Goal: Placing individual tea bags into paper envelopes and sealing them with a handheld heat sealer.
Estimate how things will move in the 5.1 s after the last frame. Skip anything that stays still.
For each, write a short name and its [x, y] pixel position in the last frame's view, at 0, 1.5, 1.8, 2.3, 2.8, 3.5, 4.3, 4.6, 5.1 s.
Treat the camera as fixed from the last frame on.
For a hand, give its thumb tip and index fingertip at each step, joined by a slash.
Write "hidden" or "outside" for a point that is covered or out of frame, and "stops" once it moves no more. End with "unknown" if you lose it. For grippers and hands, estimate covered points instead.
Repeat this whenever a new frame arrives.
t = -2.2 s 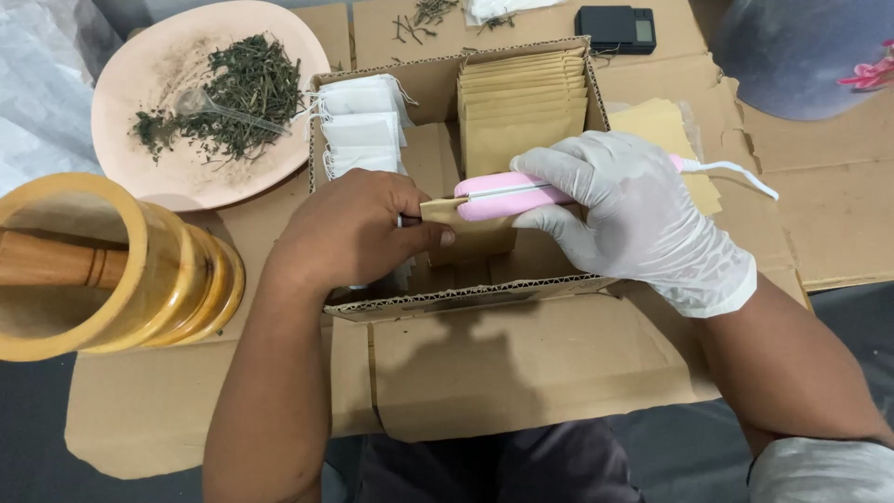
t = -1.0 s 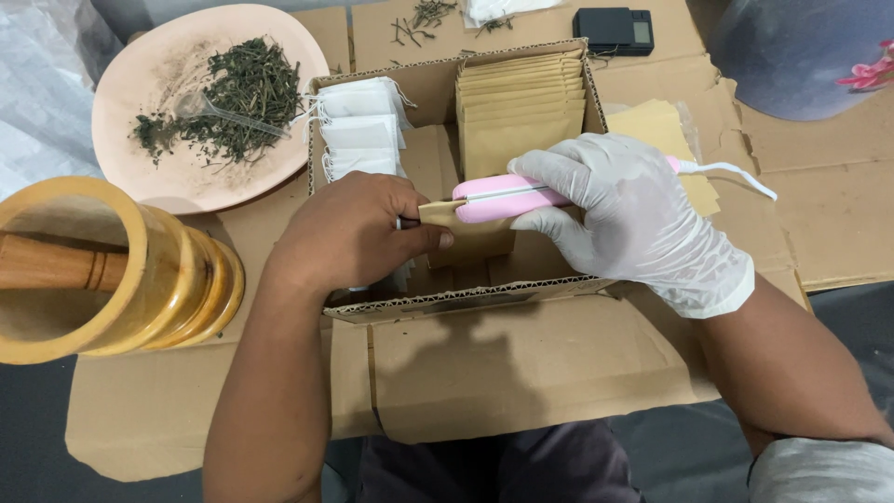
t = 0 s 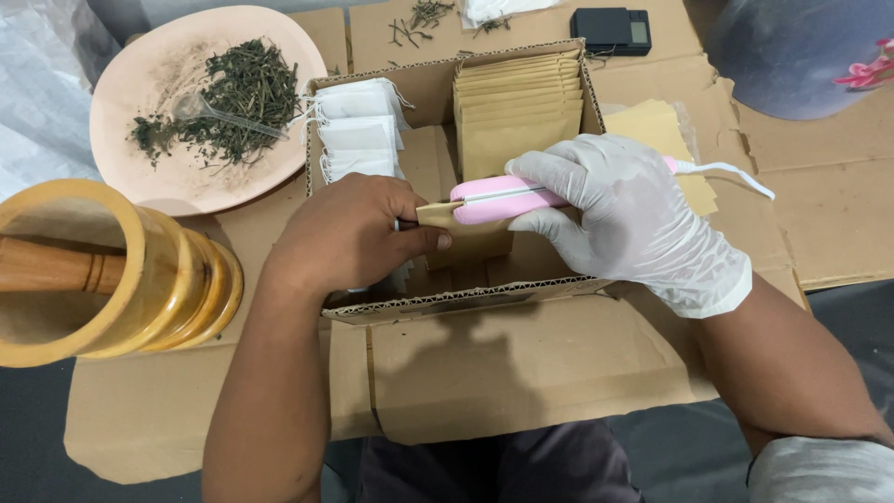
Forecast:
pink handheld heat sealer: [535, 194] [518, 197] [518, 198] [516, 204] stops
left hand: [446, 239]/[408, 250] [475, 251]/[453, 239] [478, 255]/[486, 205] [472, 251]/[455, 247] [471, 259]/[414, 248] [466, 253]/[482, 214] [466, 259]/[453, 228] [466, 261]/[454, 242] [477, 258]/[485, 214]
right hand: [520, 205]/[520, 163] [511, 201]/[502, 166] [513, 202]/[501, 170] [497, 213]/[494, 177] [504, 211]/[496, 178] [495, 218]/[495, 181] stops

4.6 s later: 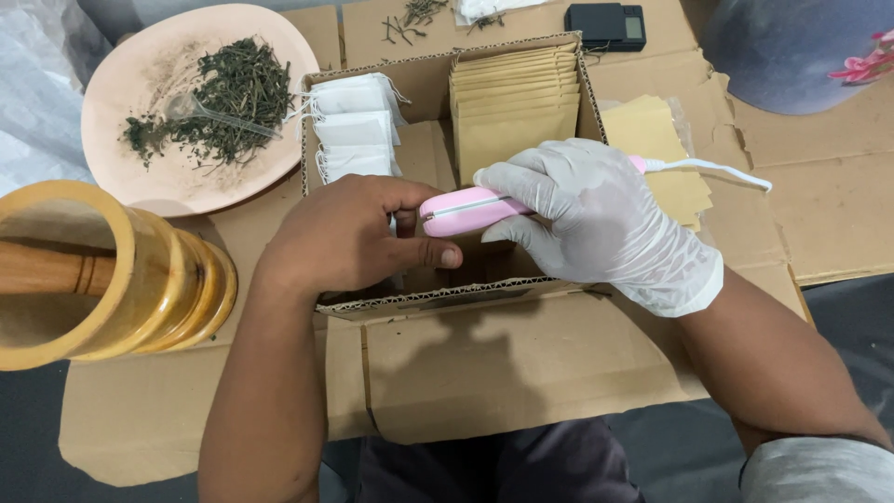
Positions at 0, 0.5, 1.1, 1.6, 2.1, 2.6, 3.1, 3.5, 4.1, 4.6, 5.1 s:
left hand: [457, 259]/[446, 240] [467, 256]/[477, 212] [465, 256]/[470, 222] [466, 256]/[465, 232] [466, 257]/[463, 233] [465, 256]/[470, 228] [464, 256]/[470, 224] [463, 256]/[471, 221] [462, 256]/[473, 220] [463, 254]/[471, 220] [462, 266]/[465, 199]

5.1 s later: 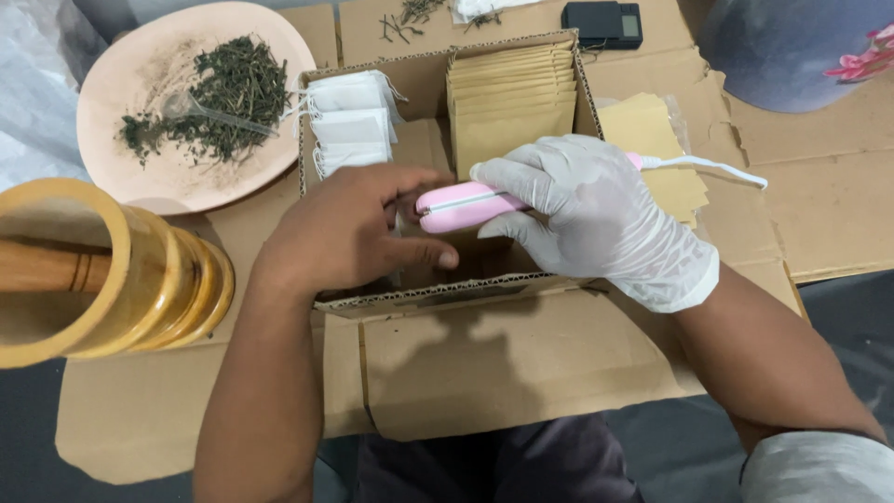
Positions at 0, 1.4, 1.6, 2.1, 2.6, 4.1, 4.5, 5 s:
pink handheld heat sealer: [501, 200] [569, 214] [564, 252] [567, 335] [548, 350] [573, 338] stops
brown paper envelope: [468, 239] [480, 210] [474, 208] [482, 208] [482, 208] [519, 206] [529, 205] [529, 182]
left hand: [459, 265]/[461, 198] [456, 218]/[453, 197] [448, 216]/[451, 206] [453, 218]/[429, 225] [451, 220]/[434, 224] [490, 232]/[473, 231] [484, 218]/[469, 169] [482, 156]/[460, 172]
right hand: [477, 219]/[481, 166] [530, 230]/[539, 145] [524, 259]/[492, 195] [545, 346]/[496, 289] [503, 373]/[498, 318] [547, 252]/[567, 167] [572, 228]/[558, 191] [565, 157]/[530, 110]

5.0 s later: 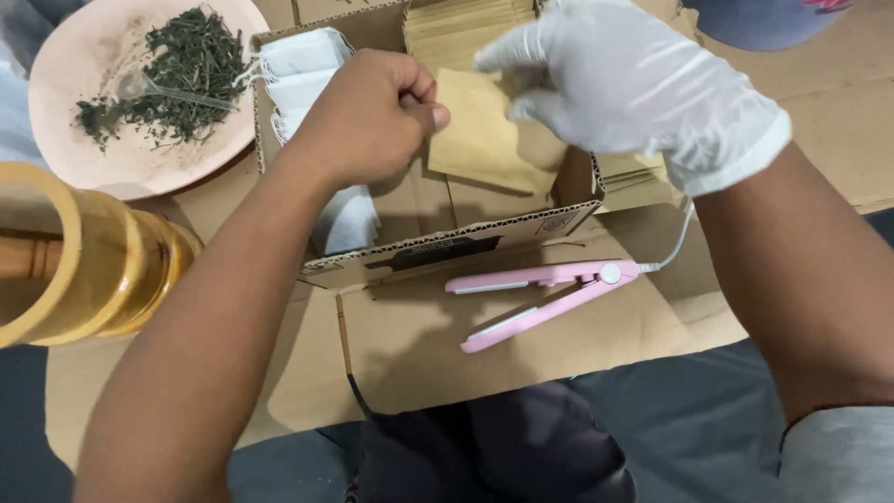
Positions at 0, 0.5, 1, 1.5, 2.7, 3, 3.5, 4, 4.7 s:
brown paper envelope: [489, 134] [477, 111] [477, 111] [484, 130] [488, 124] [482, 122] [470, 121] [470, 122] [483, 139]
left hand: [441, 112]/[417, 129] [430, 126]/[415, 139] [434, 129]/[416, 139] [432, 139]/[421, 101] [438, 153]/[435, 121] [411, 147]/[411, 114] [374, 147]/[362, 127] [373, 162]/[363, 134] [321, 169]/[336, 138]
right hand: [523, 104]/[484, 56] [493, 91]/[470, 85] [507, 92]/[475, 79] [495, 108]/[476, 84] [496, 112]/[477, 90] [490, 113]/[474, 95] [478, 125]/[467, 101] [481, 128]/[465, 98] [410, 164]/[389, 127]

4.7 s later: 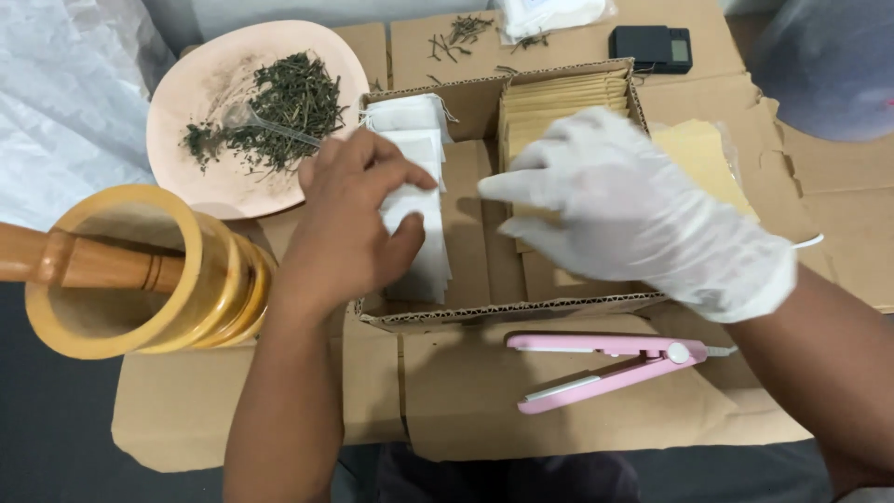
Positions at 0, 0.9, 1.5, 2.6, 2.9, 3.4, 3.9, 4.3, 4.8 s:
white tea bag: [419, 271] [419, 271] [420, 259] [467, 214] [520, 210] [528, 199] [524, 194] [517, 197] [517, 196]
left hand: [414, 220]/[432, 193] [403, 260]/[406, 251] [408, 237]/[402, 228] [434, 228]/[417, 195] [488, 242]/[480, 205] [496, 206]/[479, 201] [503, 214]/[479, 199] [497, 219]/[465, 213] [497, 212]/[467, 207]
right hand: [499, 225]/[484, 189] [417, 262]/[444, 239] [421, 233]/[438, 231] [493, 183]/[445, 148] [549, 189]/[530, 133] [563, 183]/[554, 132] [563, 178]/[555, 126] [555, 180]/[546, 131] [558, 180]/[547, 130]

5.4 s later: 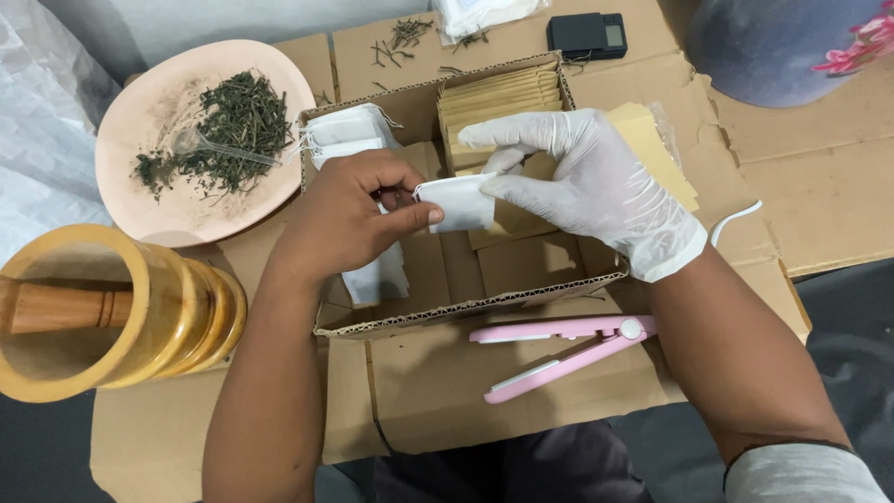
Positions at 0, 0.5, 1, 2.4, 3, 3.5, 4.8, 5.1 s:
pink handheld heat sealer: [568, 345] [568, 345] [568, 345] [553, 353] [586, 341] [517, 180] [499, 182] [500, 182]
white tea bag: [457, 204] [457, 201] [463, 208] [468, 248] [465, 239] [447, 224] stops
left hand: [439, 213]/[412, 214] [442, 217]/[416, 221] [442, 225]/[420, 232] [436, 262]/[432, 251] [436, 253]/[429, 245] [428, 232]/[426, 218] stops
right hand: [485, 188]/[471, 138] [487, 190]/[471, 143] [507, 195]/[501, 176] [556, 389]/[519, 322] [585, 371]/[555, 300] [477, 251]/[466, 135] [460, 222]/[464, 155] [458, 223]/[468, 158]

